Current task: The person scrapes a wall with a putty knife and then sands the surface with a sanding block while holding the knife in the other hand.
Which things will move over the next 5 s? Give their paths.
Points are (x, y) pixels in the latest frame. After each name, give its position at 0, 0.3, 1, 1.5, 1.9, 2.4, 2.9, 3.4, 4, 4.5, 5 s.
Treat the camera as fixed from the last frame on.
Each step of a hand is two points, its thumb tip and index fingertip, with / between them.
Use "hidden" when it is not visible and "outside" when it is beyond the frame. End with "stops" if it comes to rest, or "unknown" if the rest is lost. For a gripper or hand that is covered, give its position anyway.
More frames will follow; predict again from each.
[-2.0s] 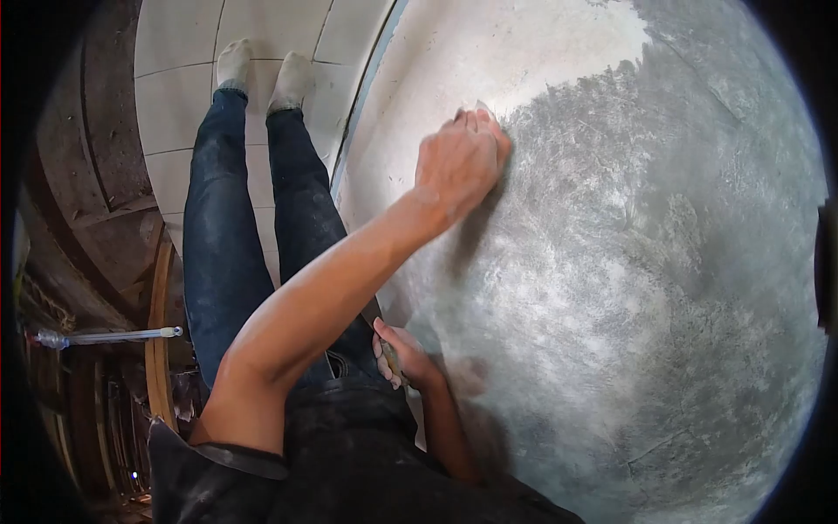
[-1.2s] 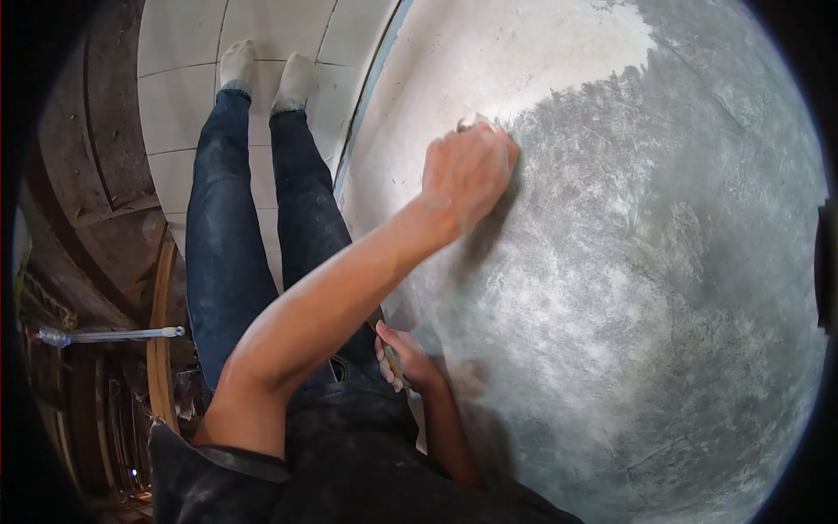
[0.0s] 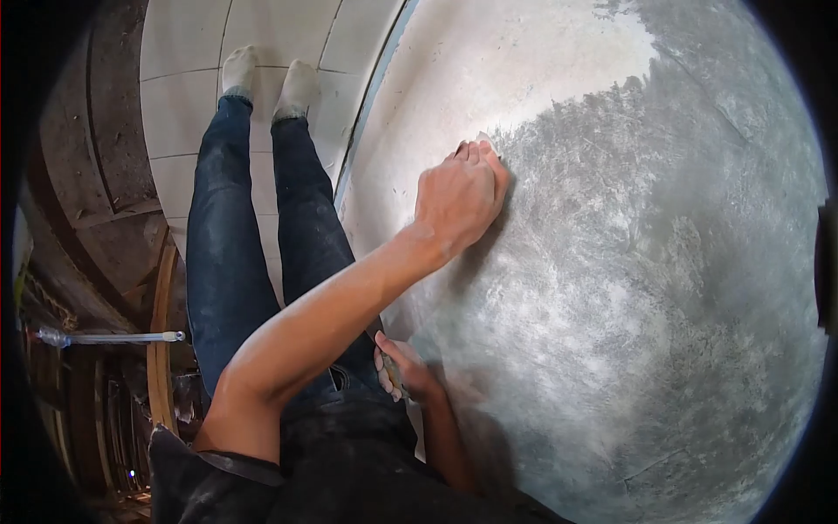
small sanding block: (482, 143) (490, 137) (486, 127) (487, 143) (491, 144) (485, 126) (465, 124) (473, 151) (472, 125) (485, 146) (485, 127)
left hand: (491, 155)/(479, 165) (504, 150)/(487, 165) (497, 140)/(481, 154) (491, 155)/(478, 162) (497, 156)/(485, 168) (492, 140)/(481, 154) (472, 134)/(461, 143) (476, 161)/(466, 158) (480, 138)/(466, 135) (493, 163)/(479, 152) (493, 146)/(477, 134)

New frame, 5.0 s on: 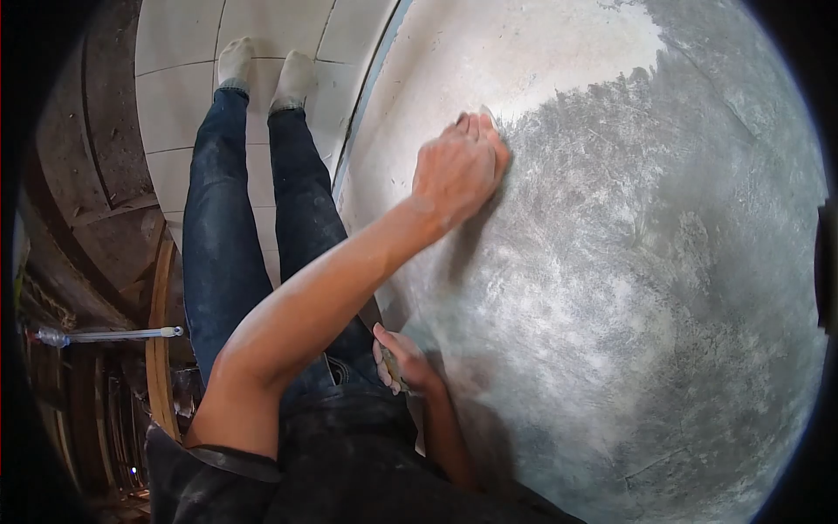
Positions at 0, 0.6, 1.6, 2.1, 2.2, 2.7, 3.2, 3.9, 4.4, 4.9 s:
small sanding block: (486, 117) (496, 149) (471, 115) (480, 132) (477, 121) (471, 110) (482, 135) (466, 134) (469, 152) (474, 115)
left hand: (494, 136)/(478, 124) (505, 163)/(488, 151) (480, 137)/(465, 121) (490, 151)/(473, 136) (486, 138)/(467, 131) (482, 129)/(465, 114) (491, 155)/(475, 137) (472, 153)/(459, 136) (473, 172)/(460, 152) (487, 134)/(471, 143)

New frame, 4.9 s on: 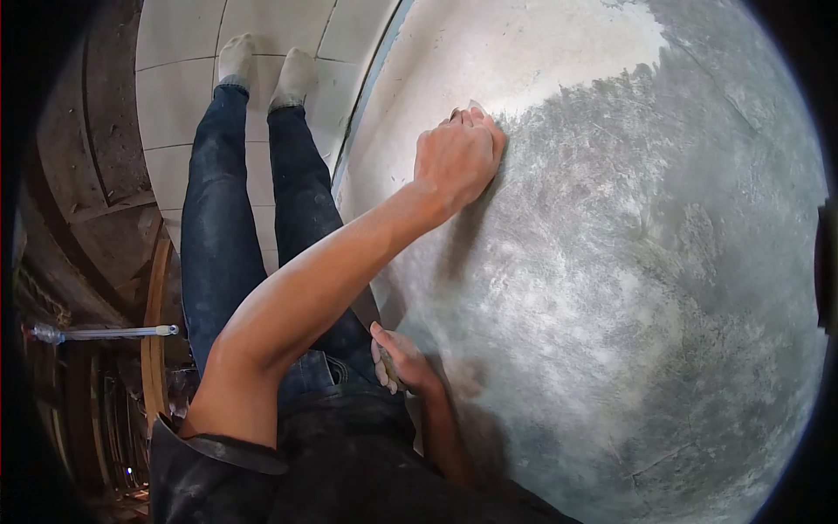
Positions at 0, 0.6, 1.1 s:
small sanding block: (477, 110) (512, 110) (513, 79)
left hand: (490, 128)/(473, 139) (523, 125)/(500, 133) (523, 94)/(503, 108)

